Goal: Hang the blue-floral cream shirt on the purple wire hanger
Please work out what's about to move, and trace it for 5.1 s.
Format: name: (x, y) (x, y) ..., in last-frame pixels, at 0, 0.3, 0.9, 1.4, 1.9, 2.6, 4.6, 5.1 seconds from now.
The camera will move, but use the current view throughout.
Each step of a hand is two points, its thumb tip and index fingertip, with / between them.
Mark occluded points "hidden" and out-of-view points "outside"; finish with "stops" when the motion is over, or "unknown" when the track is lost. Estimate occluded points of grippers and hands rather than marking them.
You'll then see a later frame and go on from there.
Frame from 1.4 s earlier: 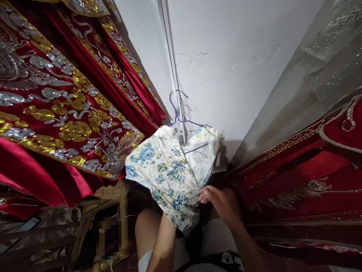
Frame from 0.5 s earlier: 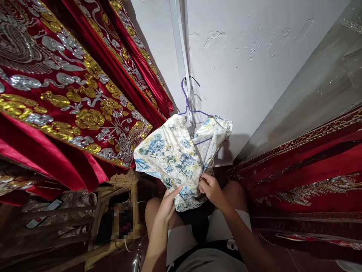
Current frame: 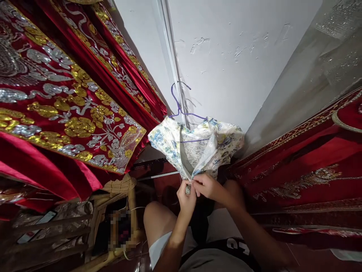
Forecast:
blue-floral cream shirt: (197, 149) (190, 153) (189, 155) (187, 155) (201, 164) (191, 170) (201, 147) (150, 215)
purple wire hanger: (184, 117) (184, 117) (184, 117) (184, 117) (184, 117) (184, 117) (163, 113) (140, 167)
left hand: (194, 183)/(194, 189) (202, 181)/(202, 189) (179, 133)/(183, 133) (151, 159)/(150, 157) (195, 176)/(199, 178) (174, 189)/(165, 194) (152, 133)/(149, 143) (156, 129)/(167, 147)
right hand: (191, 182)/(197, 192) (185, 137)/(183, 146) (186, 139)/(187, 149) (191, 178)/(193, 185) (200, 158)/(187, 168) (200, 134)/(193, 124) (243, 96)/(220, 109) (190, 168)/(180, 143)

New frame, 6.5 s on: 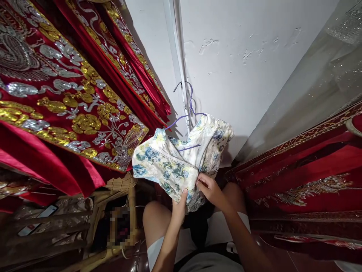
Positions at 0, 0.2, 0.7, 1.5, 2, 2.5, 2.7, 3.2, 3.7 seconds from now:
blue-floral cream shirt: (182, 161) (181, 160) (180, 160) (196, 153) (198, 159) (192, 149) (199, 163) (194, 187) (190, 175)
left hand: (184, 188)/(179, 180) (183, 189)/(176, 181) (181, 188)/(177, 183) (204, 187)/(203, 193) (194, 136)/(196, 134) (147, 154)/(147, 161) (164, 163)/(163, 166) (205, 182)/(209, 183) (176, 183)/(172, 189)
right hand: (196, 181)/(199, 186) (197, 182)/(198, 186) (197, 185)/(200, 193) (201, 134)/(197, 141) (198, 138)/(195, 145) (205, 169)/(204, 176) (207, 179)/(208, 186) (199, 157)/(190, 173) (196, 146)/(190, 138)

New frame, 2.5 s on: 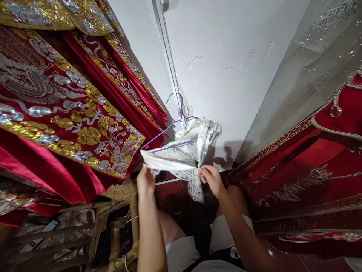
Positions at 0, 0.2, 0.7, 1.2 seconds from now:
blue-floral cream shirt: (188, 153) (196, 167) (191, 189) (187, 179)
left hand: (146, 162)/(147, 168) (162, 169)/(162, 172) (200, 184)/(204, 184) (175, 187)/(171, 194)
right hand: (201, 171)/(201, 179) (204, 181)/(206, 189) (194, 160)/(187, 177) (191, 150)/(185, 143)

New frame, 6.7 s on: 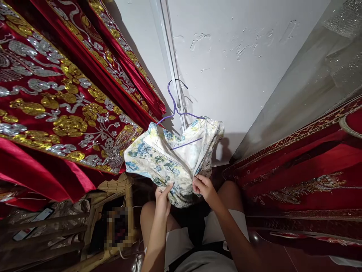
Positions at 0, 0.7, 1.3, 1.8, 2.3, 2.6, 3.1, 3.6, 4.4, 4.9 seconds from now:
blue-floral cream shirt: (176, 160) (192, 151) (183, 157) (187, 152) (200, 155) (193, 162) (179, 201) (182, 172) (182, 162) (188, 158)
right hand: (192, 177)/(194, 186) (185, 129)/(186, 140) (183, 143)/(187, 153) (197, 166)/(199, 175) (195, 174)/(198, 182) (195, 168)/(192, 174) (173, 188)/(176, 190) (201, 134)/(194, 126) (217, 145)/(210, 143) (229, 126)/(231, 132)

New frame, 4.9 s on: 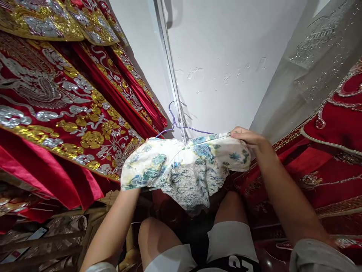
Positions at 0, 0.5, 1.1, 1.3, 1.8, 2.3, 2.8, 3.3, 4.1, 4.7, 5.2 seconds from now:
blue-floral cream shirt: (188, 166) (185, 172) (179, 183) (155, 212) (141, 212) (182, 165) (182, 171) (179, 171) (191, 157) (192, 161) (190, 170)
purple wire hanger: (178, 128) (162, 137) (134, 152) (123, 168) (140, 172) (192, 126) (175, 134) (178, 133) stops

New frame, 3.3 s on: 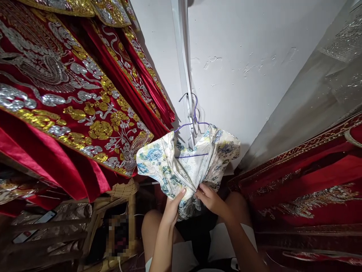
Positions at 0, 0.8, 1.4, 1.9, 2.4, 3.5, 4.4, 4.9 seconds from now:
blue-floral cream shirt: (187, 168) (199, 155) (202, 160) (202, 169) (199, 149) (200, 181) (199, 171) (212, 170)
left hand: (185, 188)/(182, 179) (202, 190)/(203, 191) (211, 195)/(209, 203) (201, 138)/(201, 141) (156, 159)/(157, 163) (188, 182)/(185, 190) (172, 142)/(176, 137) (167, 131)/(165, 130)
right hand: (195, 190)/(197, 196) (197, 186)/(200, 194) (203, 135)/(203, 142) (202, 141)/(202, 148) (202, 167)/(204, 174) (201, 152)/(196, 148) (224, 160)/(216, 151) (234, 147)/(235, 155)

